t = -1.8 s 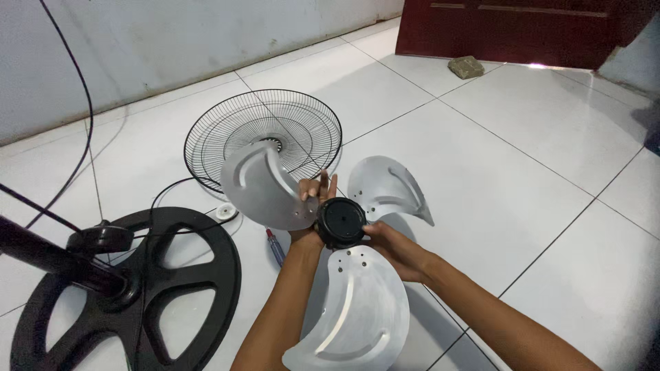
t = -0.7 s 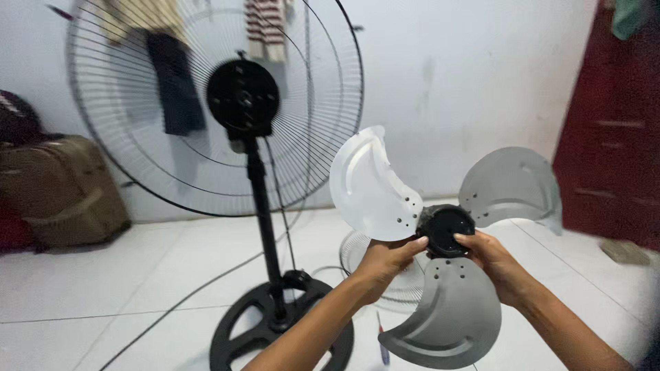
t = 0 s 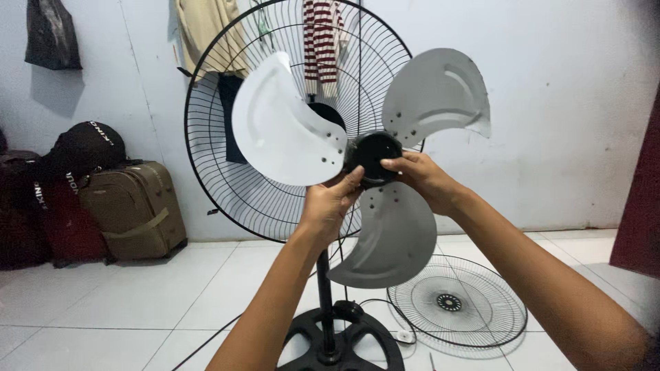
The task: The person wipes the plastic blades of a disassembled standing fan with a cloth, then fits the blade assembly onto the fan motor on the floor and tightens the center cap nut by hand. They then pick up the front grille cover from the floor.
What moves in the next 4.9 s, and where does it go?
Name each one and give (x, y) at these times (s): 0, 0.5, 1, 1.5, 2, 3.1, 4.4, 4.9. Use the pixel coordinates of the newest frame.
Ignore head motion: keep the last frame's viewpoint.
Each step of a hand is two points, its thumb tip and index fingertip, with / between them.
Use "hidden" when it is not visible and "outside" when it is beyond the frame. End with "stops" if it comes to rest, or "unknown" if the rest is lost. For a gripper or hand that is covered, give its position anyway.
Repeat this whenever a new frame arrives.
three-blade gray fan propeller with black hub: (374, 159) (335, 158) (329, 174) (327, 184) (320, 162) stops
left hand: (360, 171)/(354, 173) (317, 167)/(316, 160) (314, 187)/(313, 180) (311, 194)/(307, 186) (300, 164)/(304, 159) (304, 158)/(306, 158) (303, 155)/(302, 152) (303, 154)/(300, 152)
right hand: (386, 163)/(379, 169) (344, 161)/(338, 163) (338, 179)/(330, 173) (335, 188)/(329, 184) (326, 169)/(319, 168) (321, 174)/(315, 174) (317, 171)/(310, 167) (317, 170)/(306, 165)

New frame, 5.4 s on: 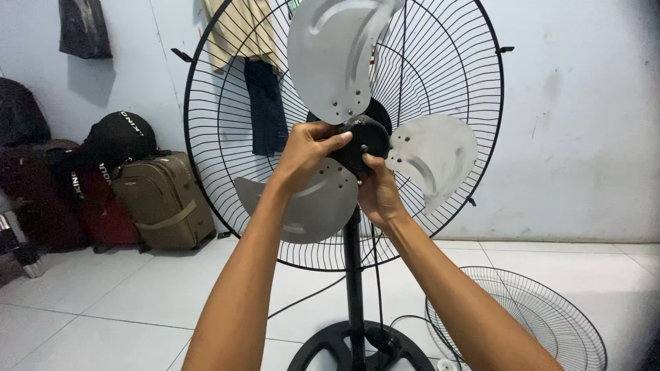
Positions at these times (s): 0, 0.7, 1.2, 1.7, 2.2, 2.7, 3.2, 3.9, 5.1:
left hand: (348, 137)/(347, 137) (353, 133)/(352, 133) (352, 134)/(351, 134) (362, 135)/(354, 135) (361, 135)/(356, 135) (351, 132)/(333, 122) (384, 195)/(399, 213) (438, 290)/(447, 308) (429, 339)/(428, 353)
right hand: (366, 156)/(352, 152) (370, 152)/(353, 147) (371, 151)/(356, 148) (374, 152)/(361, 147) (372, 151)/(360, 146) (389, 168)/(369, 167) (416, 190)/(386, 199) (465, 293)/(456, 299) (450, 356)/(449, 362)

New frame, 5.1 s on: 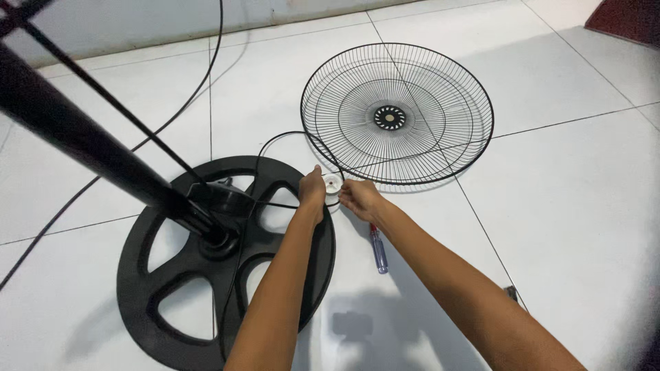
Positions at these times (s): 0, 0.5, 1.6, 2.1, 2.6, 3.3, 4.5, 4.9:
white plastic cap nut: (331, 183) (333, 184) (341, 142) (330, 85) outside hidden hidden hidden
left hand: (316, 167)/(318, 178) (322, 168)/(335, 185) (325, 131)/(329, 123) (308, 77)/(309, 67) outside outside outside outside
right hand: (339, 179)/(337, 186) (336, 186)/(333, 189) (353, 128)/(340, 135) (360, 61)/(338, 68) outside unknown

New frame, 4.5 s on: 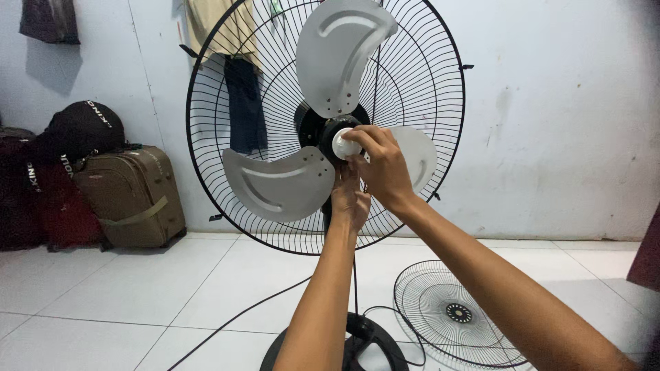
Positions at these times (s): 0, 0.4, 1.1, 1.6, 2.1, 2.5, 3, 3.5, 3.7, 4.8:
left hand: (352, 167)/(341, 155) (350, 165)/(343, 153) (340, 160)/(345, 149) (340, 159)/(345, 151) (340, 158)/(343, 149) (343, 160)/(345, 148) (344, 162)/(341, 151) (338, 163)/(339, 151) (347, 169)/(340, 153) (337, 163)/(339, 152)
right hand: (352, 159)/(348, 137) (354, 158)/(343, 142) (348, 158)/(342, 136) (346, 158)/(346, 137) (348, 157)/(339, 148) (343, 161)/(341, 137) (344, 158)/(350, 137) (351, 167)/(342, 153) (347, 157)/(357, 136) (348, 157)/(355, 134)

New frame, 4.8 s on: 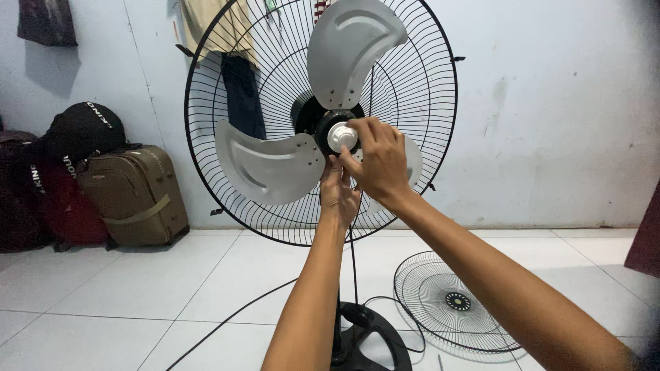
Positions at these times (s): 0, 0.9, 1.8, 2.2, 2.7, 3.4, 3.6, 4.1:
right hand: (343, 151)/(349, 127) (341, 155)/(335, 150) (343, 154)/(335, 144) (341, 142)/(356, 135) (338, 151)/(346, 130) (335, 140)/(355, 127) (334, 143)/(355, 132) (337, 155)/(336, 156)

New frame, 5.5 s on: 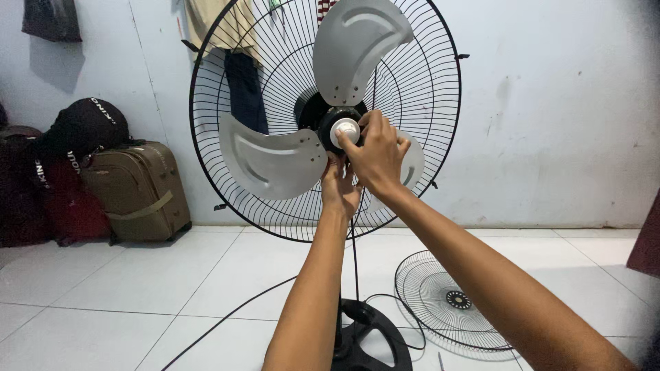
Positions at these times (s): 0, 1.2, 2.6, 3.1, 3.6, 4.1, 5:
right hand: (338, 137)/(361, 128) (343, 134)/(364, 122) (339, 137)/(359, 131) (337, 165)/(333, 157) (343, 135)/(365, 136) (342, 150)/(344, 129) (341, 134)/(361, 132)

